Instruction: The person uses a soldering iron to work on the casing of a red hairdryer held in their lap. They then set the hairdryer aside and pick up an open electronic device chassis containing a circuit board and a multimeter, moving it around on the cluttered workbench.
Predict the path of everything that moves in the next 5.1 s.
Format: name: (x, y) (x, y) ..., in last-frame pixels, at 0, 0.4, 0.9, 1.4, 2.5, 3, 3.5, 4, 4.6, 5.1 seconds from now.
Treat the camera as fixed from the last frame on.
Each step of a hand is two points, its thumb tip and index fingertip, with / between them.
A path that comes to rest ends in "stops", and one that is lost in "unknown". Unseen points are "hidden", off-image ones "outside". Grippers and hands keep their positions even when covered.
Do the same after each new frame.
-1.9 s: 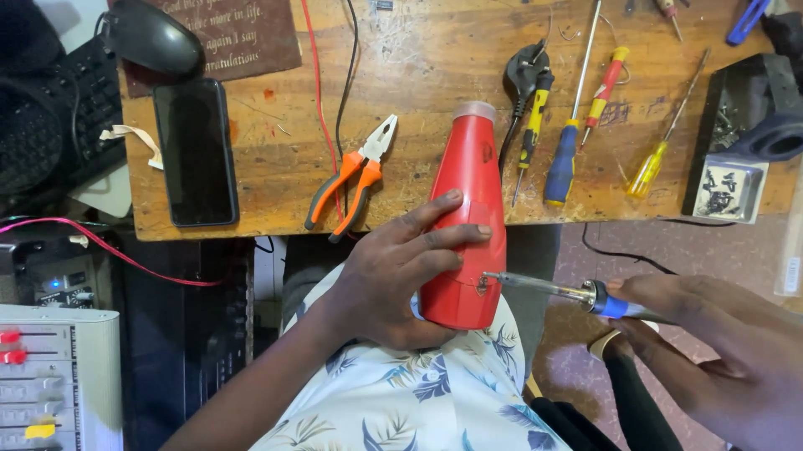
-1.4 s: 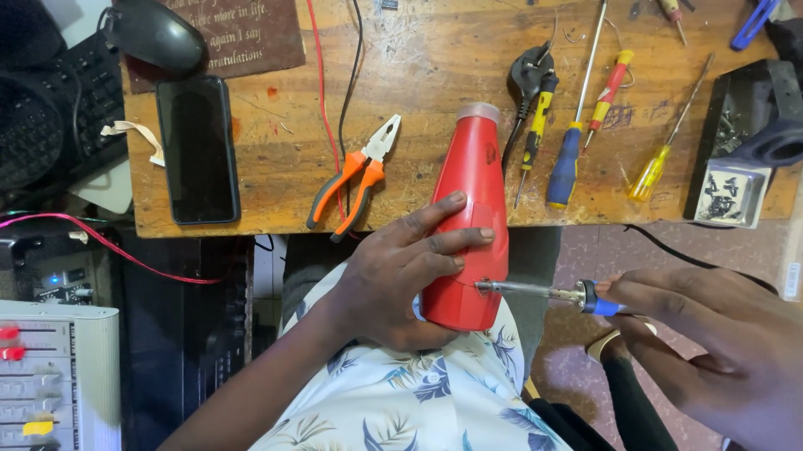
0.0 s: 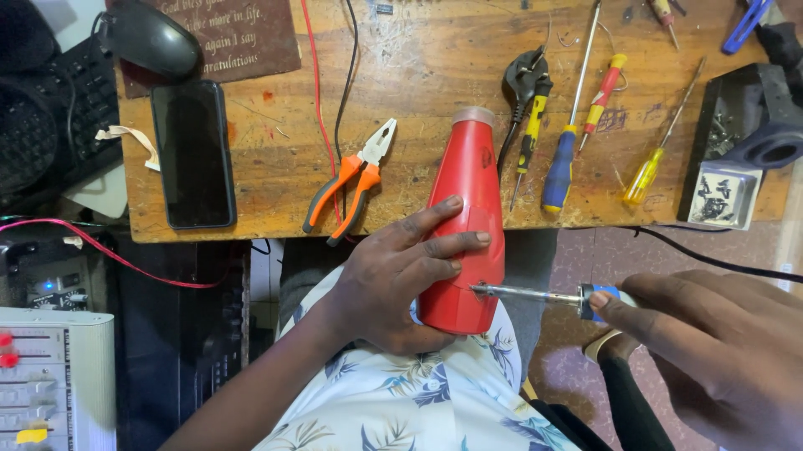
right hand: (652, 332)/(596, 293) (662, 332)/(596, 287) (672, 337)/(595, 289) (675, 339)/(593, 288) (664, 330)/(597, 288) (652, 339)/(601, 298) (613, 316)/(598, 287) (616, 328)/(596, 291) (617, 324)/(598, 293) (616, 332)/(595, 296)

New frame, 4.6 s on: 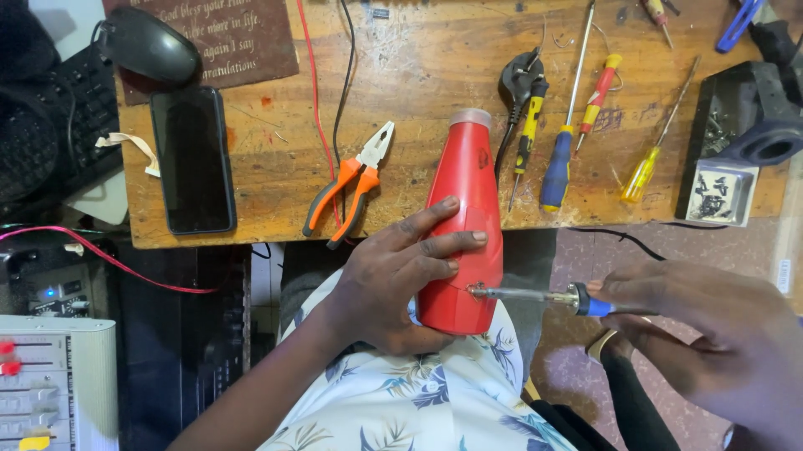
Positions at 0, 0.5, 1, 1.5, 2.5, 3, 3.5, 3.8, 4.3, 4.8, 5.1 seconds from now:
right hand: (617, 319)/(597, 289) (616, 328)/(595, 292) (660, 333)/(592, 295) (665, 335)/(593, 296) (613, 326)/(597, 296) (610, 319)/(589, 288) (608, 323)/(587, 294) (609, 324)/(589, 294) (612, 326)/(593, 296) (641, 333)/(590, 304) (633, 329)/(590, 304)

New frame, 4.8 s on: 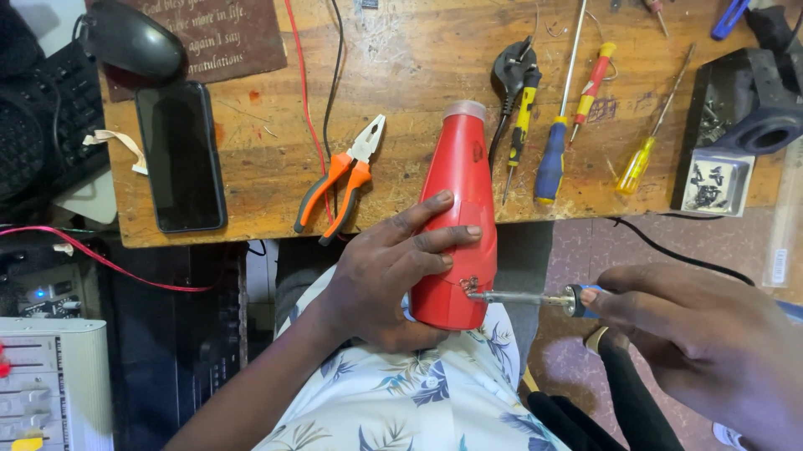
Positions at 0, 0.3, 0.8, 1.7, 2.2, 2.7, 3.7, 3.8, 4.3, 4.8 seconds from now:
right hand: (639, 325)/(586, 297) (630, 321)/(587, 297) (630, 316)/(586, 303) (593, 315)/(580, 287) (607, 318)/(586, 285) (609, 326)/(591, 290) (599, 314)/(582, 284) (595, 309)/(581, 283) (597, 312)/(579, 284) (607, 306)/(584, 287)

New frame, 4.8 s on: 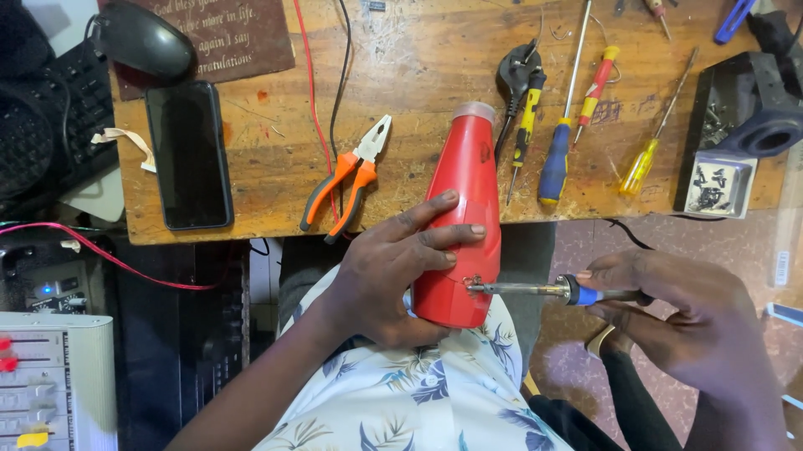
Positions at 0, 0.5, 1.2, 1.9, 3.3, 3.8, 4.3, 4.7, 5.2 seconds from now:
right hand: (612, 304)/(588, 285) (607, 299)/(593, 281) (608, 306)/(597, 288) (616, 305)/(593, 286) (605, 313)/(593, 295) (601, 312)/(592, 289) (610, 318)/(600, 284) (602, 317)/(593, 286) (608, 307)/(596, 284)

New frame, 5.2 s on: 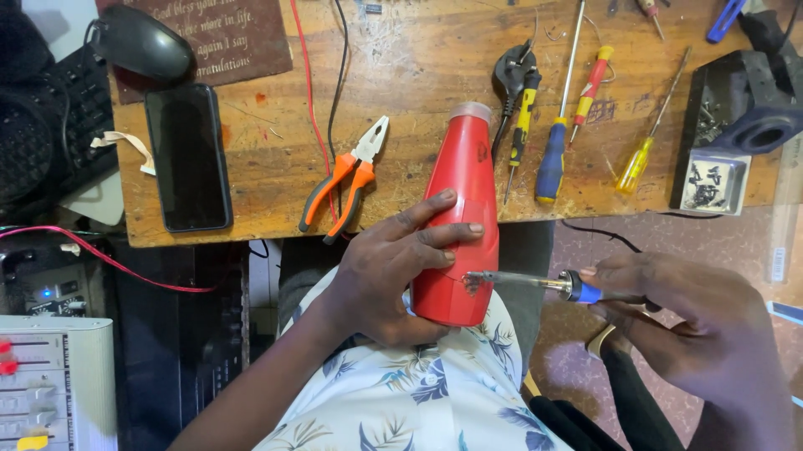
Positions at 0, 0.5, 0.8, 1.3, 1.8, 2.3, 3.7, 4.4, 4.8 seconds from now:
red hairdryer: (459, 219) (458, 219) (459, 219) (460, 219) (462, 227) (486, 153) (424, 126) (444, 159) (441, 156)
blue-handled soldering iron: (571, 286) (569, 290) (567, 289) (564, 295) (554, 263) (639, 186) (586, 161) (592, 227) (583, 214)
left hand: (461, 323)/(447, 266) (461, 326)/(446, 267) (462, 329)/(447, 266) (461, 321)/(448, 266) (462, 335)/(459, 266) (487, 280)/(469, 158) (442, 233)/(413, 72) (468, 276)/(432, 145) (465, 277)/(429, 143)
right hand: (606, 302)/(593, 280) (608, 310)/(592, 286) (610, 310)/(591, 284) (601, 310)/(585, 286) (531, 283)/(528, 255) (611, 225)/(584, 166) (559, 195)/(553, 152) (603, 260)/(612, 217) (603, 240)/(605, 202)

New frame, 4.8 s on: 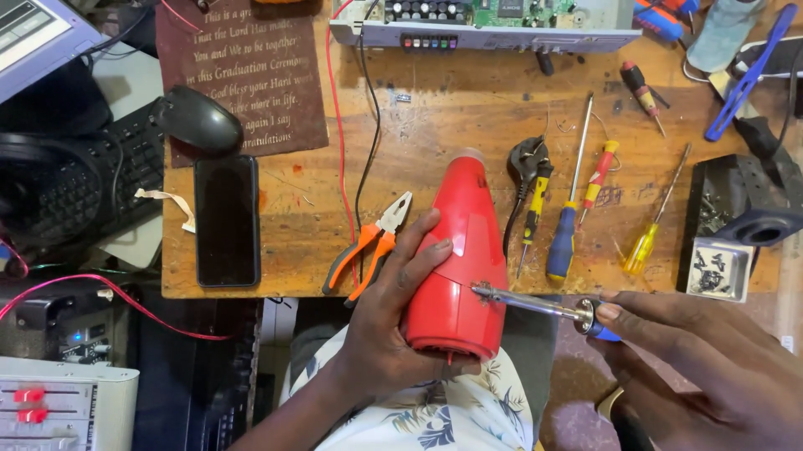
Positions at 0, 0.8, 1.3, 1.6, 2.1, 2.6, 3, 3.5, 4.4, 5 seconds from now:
right hand: (605, 341)/(606, 311) (614, 340)/(614, 308) (615, 335)/(609, 300) (622, 339)/(611, 303) (618, 340)/(608, 305) (620, 342)/(609, 305) (617, 342)/(614, 314) (617, 350)/(612, 317) (614, 348)/(614, 324) (610, 351)/(613, 324)

